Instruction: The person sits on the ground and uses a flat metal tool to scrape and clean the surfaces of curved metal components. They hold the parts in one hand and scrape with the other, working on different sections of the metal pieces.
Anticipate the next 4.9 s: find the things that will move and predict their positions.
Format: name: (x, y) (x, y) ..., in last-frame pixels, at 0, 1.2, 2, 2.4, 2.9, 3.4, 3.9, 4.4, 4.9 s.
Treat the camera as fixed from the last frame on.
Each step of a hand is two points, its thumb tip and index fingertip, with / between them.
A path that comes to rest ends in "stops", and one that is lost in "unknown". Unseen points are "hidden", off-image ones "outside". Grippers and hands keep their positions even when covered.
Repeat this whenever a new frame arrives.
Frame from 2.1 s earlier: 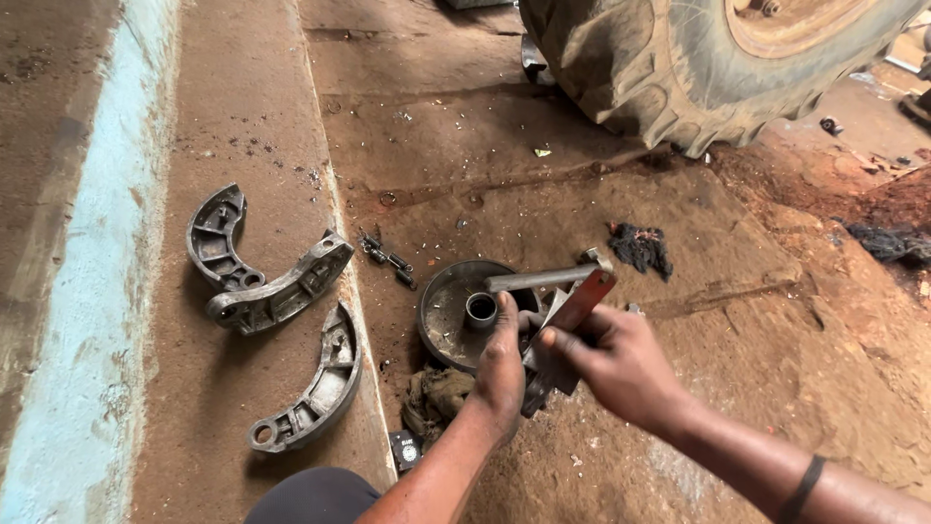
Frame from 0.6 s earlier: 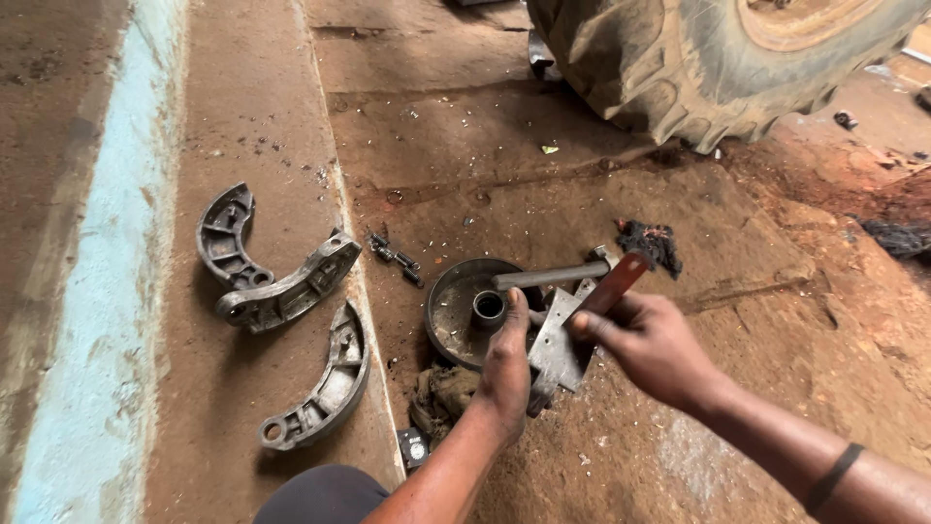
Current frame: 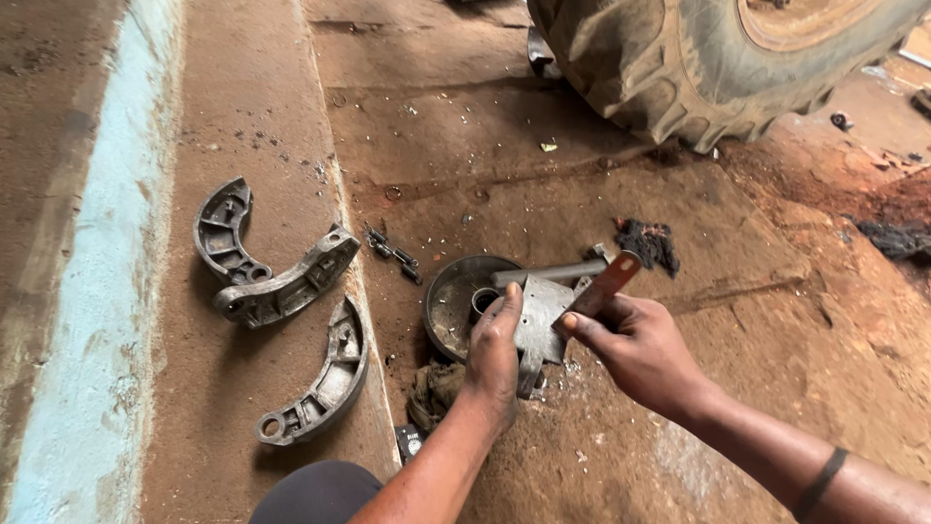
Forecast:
flat reddish metal scraper blade: (595, 295) (581, 311) (564, 326) (569, 314) (575, 312) (578, 311) (576, 314) (565, 328) (568, 315)
left hand: (508, 288)/(542, 298) (501, 288)/(543, 306) (515, 298)/(537, 306) (512, 295)/(539, 308) (520, 305)/(537, 315) (518, 304)/(541, 320) (518, 303)/(533, 321) stops
right hand: (571, 323)/(568, 337) (554, 343)/(560, 357) (542, 366)/(532, 365) (549, 344)/(542, 340) (556, 343)/(551, 346) (552, 342)/(557, 358) (551, 345)/(548, 350) (545, 358)/(544, 365) (547, 340)/(542, 342)

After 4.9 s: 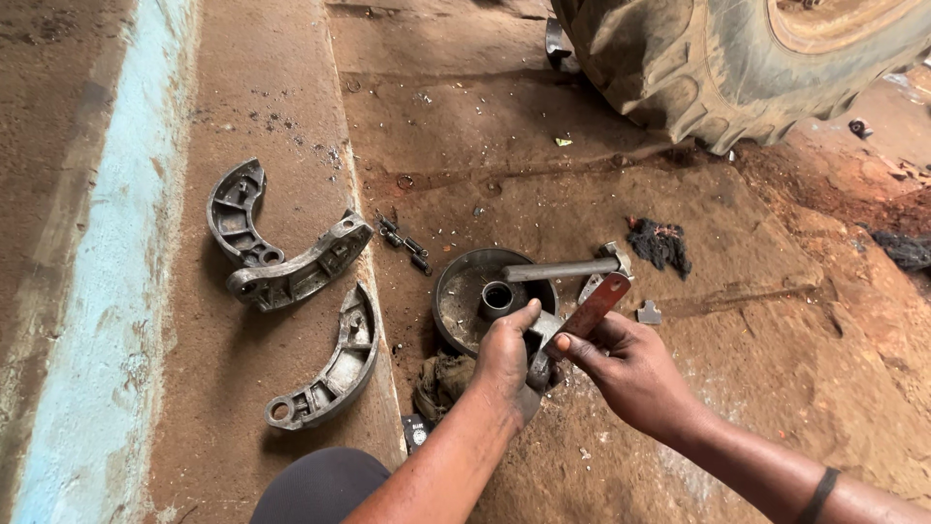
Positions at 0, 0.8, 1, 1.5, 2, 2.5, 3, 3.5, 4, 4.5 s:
flat reddish metal scraper blade: (586, 314) (581, 327) (587, 318) (570, 338) (585, 319) (578, 325) (590, 314) (587, 312) (580, 321) (568, 329)
right hand: (564, 339)/(558, 340) (560, 353)/(554, 357) (564, 345)/(559, 343) (544, 368)/(544, 371) (560, 344)/(550, 343) (559, 353)/(553, 364) (566, 340)/(559, 345) (563, 335)/(556, 337) (558, 346)/(546, 345) (546, 355)/(548, 366)

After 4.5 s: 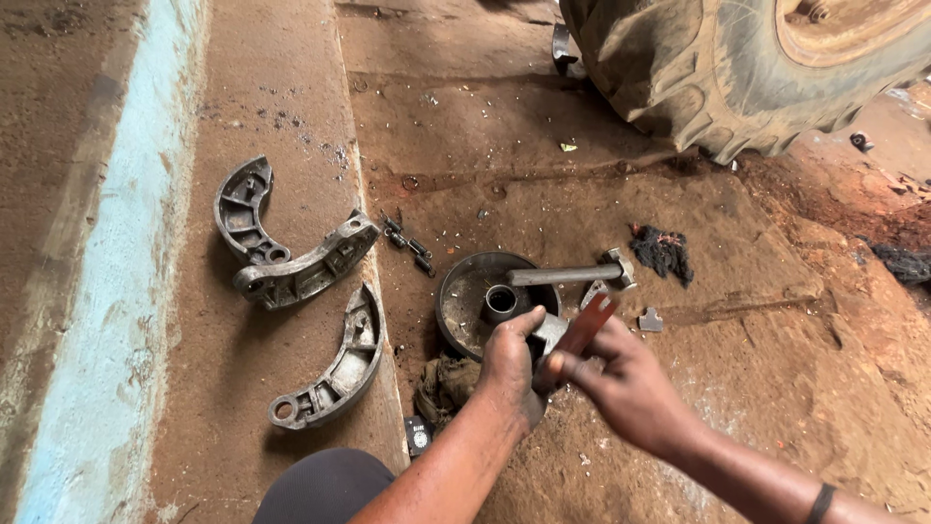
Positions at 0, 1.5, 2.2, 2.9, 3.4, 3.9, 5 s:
curved metal brake shoe: (547, 338) (596, 357) (598, 353) (615, 366) (599, 374) (595, 371) (587, 365)
flat reddish metal scraper blade: (576, 335) (642, 281) (663, 262) (662, 273) (641, 283) (647, 307) (611, 320)
left hand: (535, 310)/(553, 320) (561, 313)/(602, 330) (593, 386)/(624, 316) (607, 389)/(607, 316) (591, 333)/(607, 333) (576, 317)/(612, 325) (565, 307)/(606, 340)
right hand: (555, 361)/(555, 372) (618, 310)/(612, 323) (632, 291)/(626, 296) (642, 310)/(637, 303) (631, 314)/(634, 305) (623, 338)/(612, 344) (597, 359)/(581, 352)

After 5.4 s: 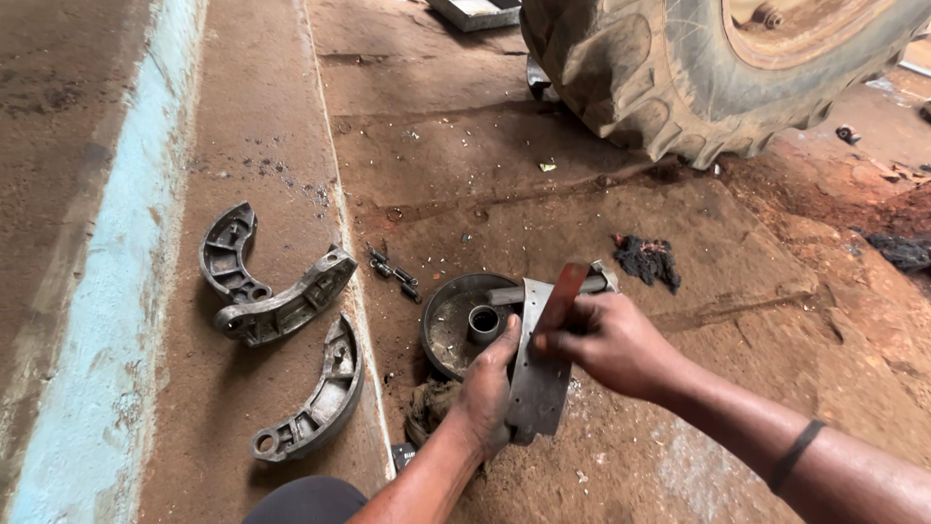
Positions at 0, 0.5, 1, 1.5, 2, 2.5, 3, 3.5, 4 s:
curved metal brake shoe: (540, 370) (534, 378) (532, 379) (509, 364) (506, 367) (517, 377) (533, 375) (516, 370) (520, 372)
flat reddish metal scraper blade: (557, 307) (552, 311) (553, 310) (522, 357) (520, 358) (534, 323) (568, 292) (528, 348) (546, 321)
left hand: (509, 315)/(555, 336) (507, 312)/(556, 339) (501, 309)/(551, 333) (482, 314)/(541, 329) (478, 316)/(539, 329) (488, 310)/(543, 332) (512, 317)/(547, 337) (486, 319)/(535, 346) (497, 316)/(538, 331)
right hand: (543, 342)/(538, 340) (535, 353)/(530, 352) (534, 350)/(531, 350) (511, 405)/(508, 398) (506, 406)/(506, 402) (518, 362)/(521, 363) (543, 330)/(546, 333) (520, 393)/(516, 390) (531, 370)/(533, 366)

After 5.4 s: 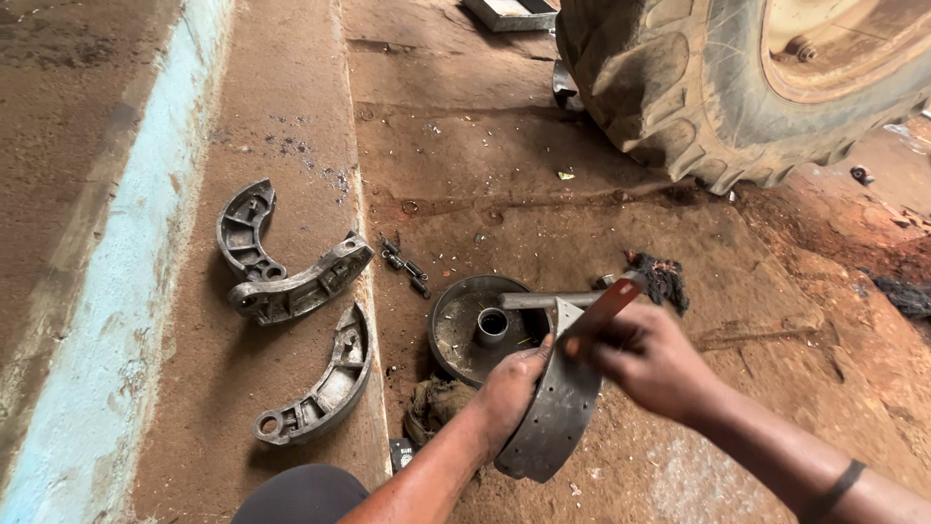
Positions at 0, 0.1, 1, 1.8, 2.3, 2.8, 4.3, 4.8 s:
curved metal brake shoe: (559, 393) (554, 392) (545, 386) (553, 393) (539, 385) (536, 381) (529, 370) (521, 363)
flat reddish metal scraper blade: (601, 313) (582, 329) (608, 291) (580, 315) (574, 339) (581, 345) (581, 326) (573, 342)
left hand: (544, 336)/(571, 378) (537, 334)/(567, 365) (549, 368)/(551, 373) (512, 314)/(526, 317) (509, 307)/(557, 318) (519, 313)/(561, 336) (510, 297)/(550, 314) (491, 295)/(536, 310)
right hand: (578, 347)/(571, 359) (561, 368)/(550, 357) (591, 320)/(582, 314) (570, 323)/(567, 325) (570, 349)/(561, 347) (575, 360)/(562, 348) (582, 328)/(574, 326) (555, 358)/(552, 354)

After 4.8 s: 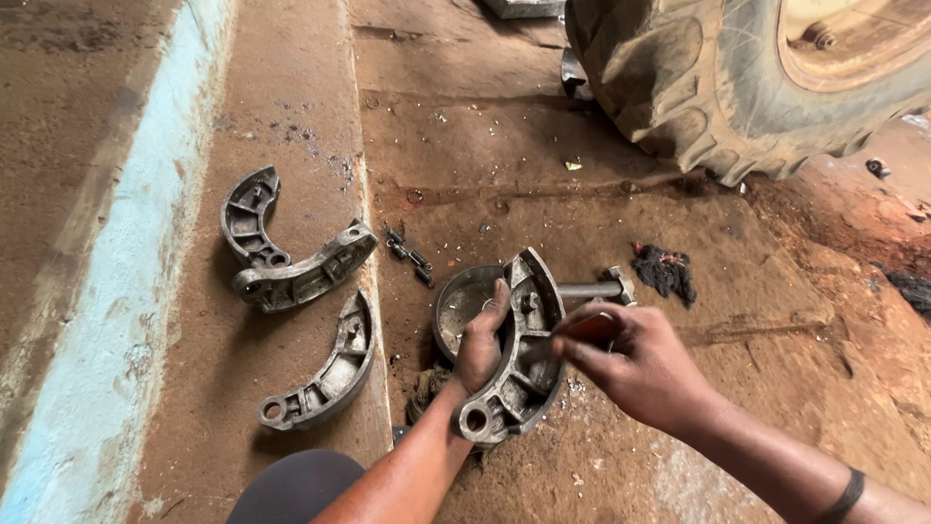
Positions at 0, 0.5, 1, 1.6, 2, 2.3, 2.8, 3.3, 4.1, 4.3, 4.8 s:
curved metal brake shoe: (527, 352) (524, 355) (529, 371) (530, 371) (525, 367) (526, 366) (523, 347) (526, 349) stops
flat reddish metal scraper blade: (579, 332) (562, 358) (569, 361) (571, 391) (565, 382) (566, 368) (568, 353) (571, 342) (570, 326) (569, 341) (566, 348)
left hand: (497, 285)/(542, 299) (505, 280)/(544, 302) (527, 286)/(582, 306) (538, 290)/(581, 310) (530, 285)/(575, 306) (521, 283)/(576, 305) (491, 276)/(537, 292) (496, 274)/(536, 297) (510, 285)/(544, 295) (512, 286)/(549, 296) (521, 293)/(559, 302)
right hand: (561, 348)/(558, 344) (548, 376)/(546, 374) (558, 384)/(549, 375) (562, 418)/(543, 409) (560, 398)/(545, 387) (567, 379)/(553, 371) (560, 374)/(549, 360) (568, 353)/(562, 349) (567, 349)/(551, 338) (564, 354)/(556, 353) (557, 367)/(552, 369)

